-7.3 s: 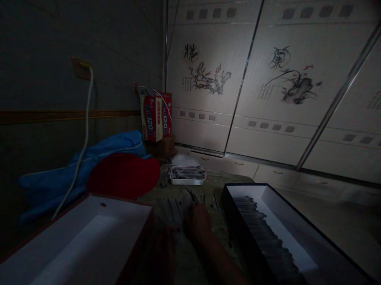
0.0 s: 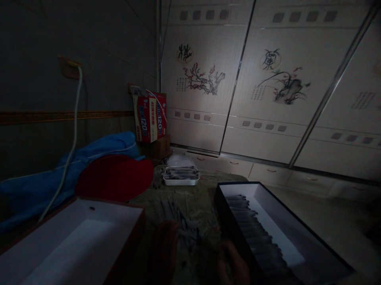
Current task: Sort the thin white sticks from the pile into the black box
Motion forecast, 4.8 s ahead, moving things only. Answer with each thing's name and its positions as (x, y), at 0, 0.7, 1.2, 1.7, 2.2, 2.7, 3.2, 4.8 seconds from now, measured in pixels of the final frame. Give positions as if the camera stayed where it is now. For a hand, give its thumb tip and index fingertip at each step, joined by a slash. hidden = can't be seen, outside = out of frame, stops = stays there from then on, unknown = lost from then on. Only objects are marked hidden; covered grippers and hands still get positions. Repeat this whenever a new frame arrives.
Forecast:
left hand: (173, 235)/(179, 226) (188, 248)/(197, 236) (190, 239)/(191, 238) (178, 232)/(176, 233) (178, 234)/(176, 232) (185, 233)/(185, 233) (186, 234)/(186, 234) (189, 238)/(188, 238)
right hand: (219, 252)/(215, 252) (203, 252)/(205, 242) (205, 252)/(204, 243) (228, 255)/(218, 235) (224, 251)/(217, 235) (206, 247)/(204, 247) (205, 248)/(203, 245) (208, 257)/(206, 247)

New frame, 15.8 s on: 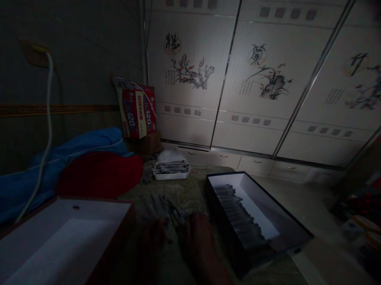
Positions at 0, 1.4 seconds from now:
right hand: (188, 224)/(188, 223) (197, 207)/(196, 212)

